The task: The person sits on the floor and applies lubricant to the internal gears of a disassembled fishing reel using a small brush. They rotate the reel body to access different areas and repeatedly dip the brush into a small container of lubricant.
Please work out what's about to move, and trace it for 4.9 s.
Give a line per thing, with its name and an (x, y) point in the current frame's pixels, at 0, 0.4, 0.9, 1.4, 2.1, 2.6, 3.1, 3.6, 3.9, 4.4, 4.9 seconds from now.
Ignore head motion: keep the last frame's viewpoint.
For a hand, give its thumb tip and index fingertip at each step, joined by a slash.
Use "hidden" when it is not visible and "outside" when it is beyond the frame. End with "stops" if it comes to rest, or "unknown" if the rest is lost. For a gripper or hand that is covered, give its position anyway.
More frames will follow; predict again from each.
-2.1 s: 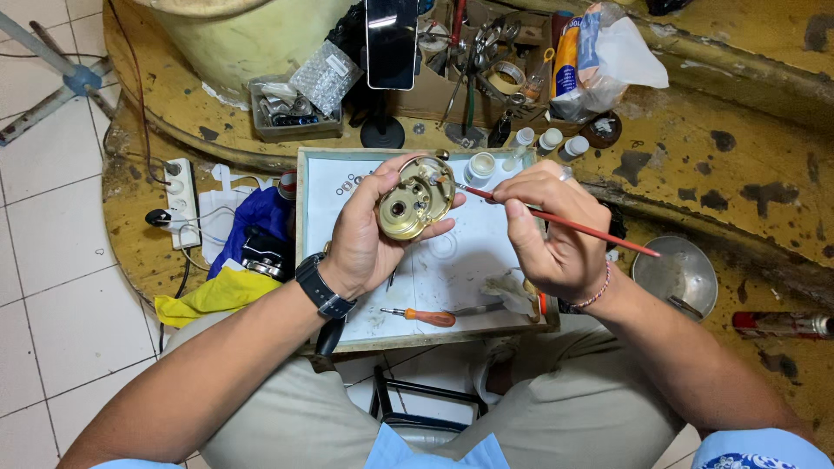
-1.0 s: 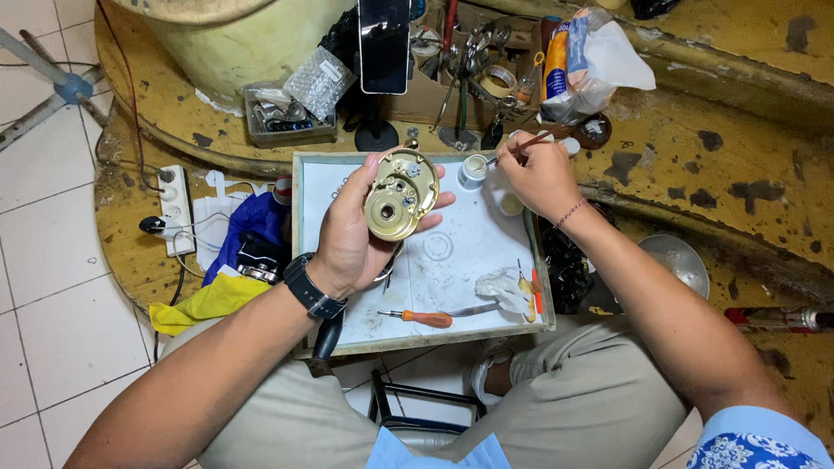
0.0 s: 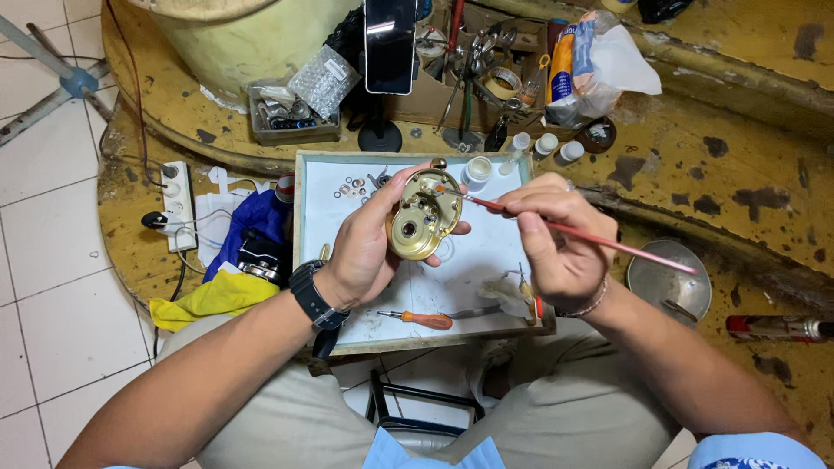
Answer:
gold reel side plate: (425, 214) (424, 217) (428, 218) (421, 223) (423, 234) (424, 226) (423, 225) (428, 258) (421, 247) (410, 204) (409, 205)
red-handled small brush: (567, 231) (551, 244) (556, 252) (618, 265) (528, 190) (561, 262) (535, 277) (530, 226) (519, 221) (618, 145) (558, 171)
left hand: (400, 175)/(442, 161) (403, 180)/(444, 163) (408, 185)/(444, 165) (401, 181)/(443, 176) (403, 187)/(438, 205) (405, 185)/(434, 193) (404, 186)/(436, 188) (418, 205)/(473, 199) (422, 203)/(469, 195) (380, 167)/(437, 156) (376, 169)/(433, 155)
right hand: (520, 210)/(509, 210) (500, 223)/(489, 219) (503, 226)/(489, 221) (553, 218)/(525, 200) (458, 253)/(508, 210) (498, 230)/(494, 219) (475, 239)/(466, 240) (489, 252)/(505, 223) (482, 223)/(498, 217) (604, 102)/(559, 104) (522, 147)/(518, 138)

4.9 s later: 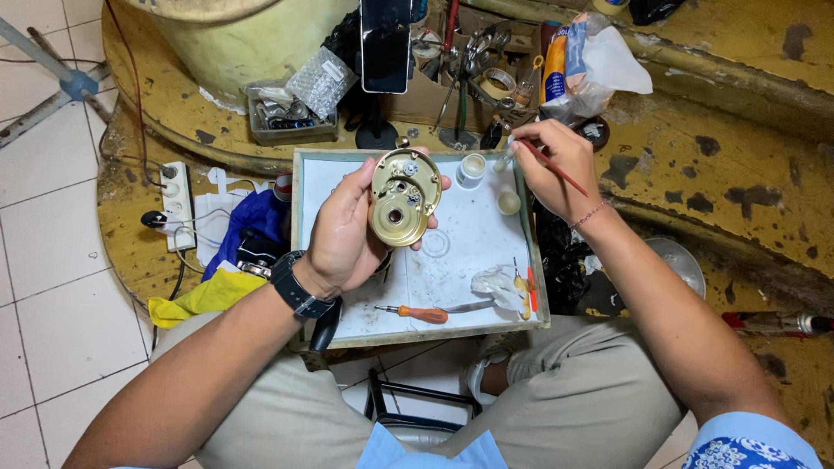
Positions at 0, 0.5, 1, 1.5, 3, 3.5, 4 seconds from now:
gold reel side plate: (404, 197) (402, 200) (402, 202) (411, 210) (428, 232) stops
red-handled small brush: (547, 163) (492, 185) stops
small clear oil bottle: (503, 160) (503, 160) (503, 160) (525, 123) (447, 193) (444, 194) (439, 192)
left hand: (372, 161)/(427, 149) (369, 167)/(424, 154) (368, 167)/(425, 157) (382, 176)/(432, 167) (403, 192)/(461, 197) (402, 190)/(461, 203) (408, 190)/(464, 209)
right hand: (514, 143)/(511, 134) (502, 190)/(497, 171) (522, 157)/(529, 142) (519, 123)/(531, 112) (436, 189)/(471, 206) (433, 188)/(467, 204) (429, 185)/(465, 198)

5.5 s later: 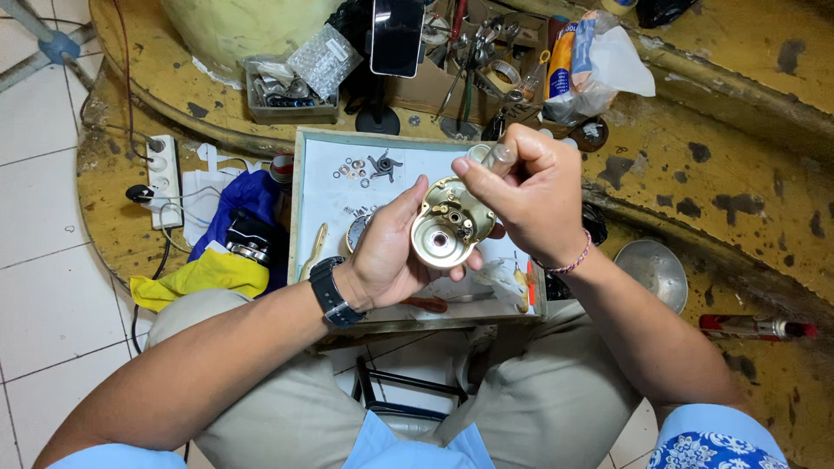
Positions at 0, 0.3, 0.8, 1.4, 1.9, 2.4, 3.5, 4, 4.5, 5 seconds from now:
gold reel side plate: (450, 223) (445, 223) (443, 223) (443, 223) (445, 223) (428, 192) (404, 178) (409, 172) (430, 191) (440, 191)
small clear oil bottle: (495, 160) (483, 167) (478, 172) (481, 175) (477, 181) (534, 101) (528, 156) hidden hidden hidden
curved metal tweezers: (469, 298) (469, 298) (469, 298) (469, 298) (469, 298) (469, 298) (468, 298) (497, 238) (462, 191) (466, 199)
left hand: (432, 174)/(485, 204) (426, 173)/(478, 202) (424, 174)/(475, 204) (424, 171)/(476, 201) (427, 169)/(480, 199) (394, 152)/(455, 164) (373, 141)/(430, 154) (380, 139)/(422, 137) (407, 158)/(440, 160) (424, 165)/(443, 152)
right hand: (459, 157)/(496, 177) (451, 163)/(487, 183) (446, 168)/(480, 187) (448, 174)/(484, 190) (444, 176)/(491, 192) (545, 106)/(559, 109) (477, 297)/(470, 287) (494, 231)/(473, 216) (471, 188)/(466, 189) (460, 211)/(455, 197)

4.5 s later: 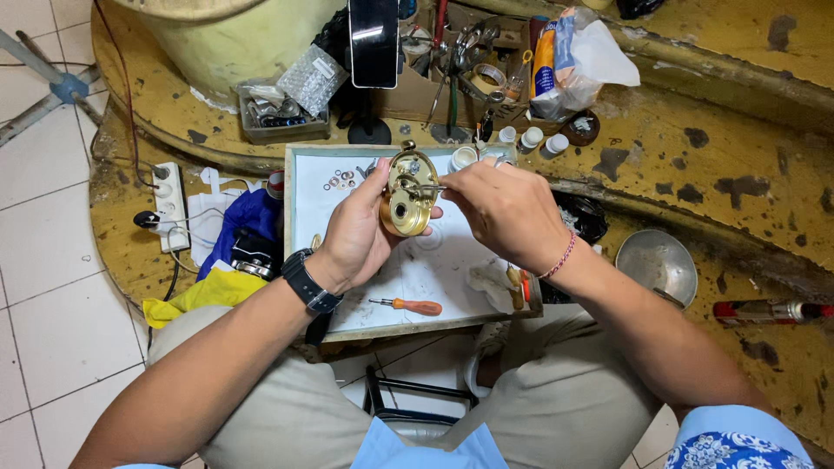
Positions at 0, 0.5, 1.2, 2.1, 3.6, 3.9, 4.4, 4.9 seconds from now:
gold reel side plate: (410, 193) (419, 192) (408, 186) (402, 189) (404, 166) (429, 184) (411, 172) (419, 185)
curved metal tweezers: (433, 189) (440, 197) (450, 180) (469, 277) stops
left hand: (384, 163)/(418, 162) (400, 168)/(420, 155) (388, 158)/(411, 154) (390, 137)/(413, 170) (429, 130)/(415, 148) (451, 145)/(429, 175) (413, 130)/(403, 155) (447, 164)/(419, 158)
right hand: (447, 187)/(442, 188) (439, 209)/(434, 197) (463, 203)/(453, 186) (502, 161)/(495, 153) (501, 177)/(497, 174) (504, 182)/(502, 182) (490, 167)/(490, 138) (511, 156)/(503, 131)

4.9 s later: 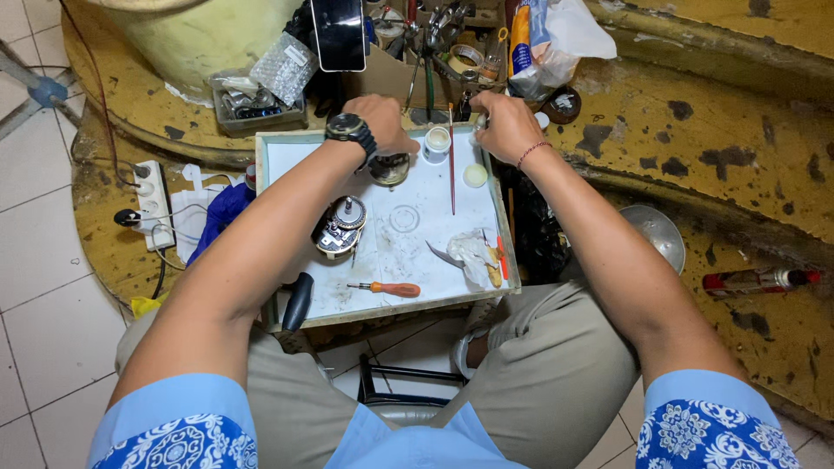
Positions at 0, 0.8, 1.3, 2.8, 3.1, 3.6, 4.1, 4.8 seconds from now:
red-handled small brush: (452, 160) (452, 160) (452, 160) (450, 161) (466, 131) (461, 114) (458, 112) (538, 65)
reel body with gears: (340, 227) (340, 227) (339, 227) (341, 226) (341, 226) (338, 215) (315, 157) (333, 144)
left hand: (417, 143)/(388, 139) (354, 144)/(337, 151) (355, 234)/(322, 194) (349, 262)/(329, 208) (352, 258)/(328, 208) (358, 247)/(329, 197) (349, 189)/(308, 139) (369, 166)/(334, 136)
right hand: (482, 133)/(473, 108) (463, 173)/(450, 172) (472, 134)/(468, 123) (467, 171)/(447, 165) (472, 137)/(462, 130) (456, 116)/(458, 126) (450, 114)/(450, 120) (552, 46)/(542, 63)

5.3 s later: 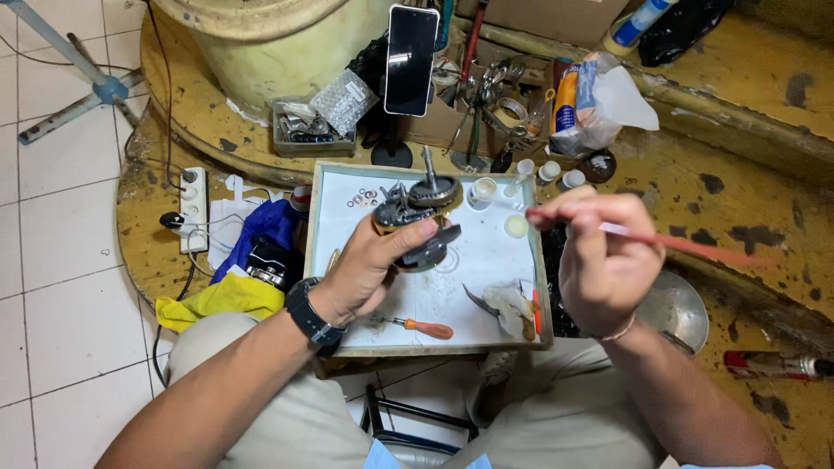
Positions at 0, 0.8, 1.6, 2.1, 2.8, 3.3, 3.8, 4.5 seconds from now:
red-handled small brush: (639, 236) (576, 241) (618, 200) (586, 212) (538, 233) (550, 218) (574, 207) (605, 179)
reel body with gears: (417, 219) (417, 214) (424, 215) (433, 238) (444, 263) (446, 269) (454, 295) (419, 272)
left hand: (433, 229)/(445, 192) (444, 226)/(441, 201) (449, 253)/(433, 204) (440, 253)/(426, 214) (452, 291)/(443, 239) (458, 303)/(449, 244) (467, 325)/(455, 262) (438, 291)/(418, 245)
right hand: (586, 215)/(574, 214) (526, 226)/(514, 221) (580, 185)/(564, 192) (534, 204)/(529, 206) (503, 218)/(490, 225) (502, 216)/(501, 210) (529, 205)/(537, 190) (561, 187)/(542, 188)

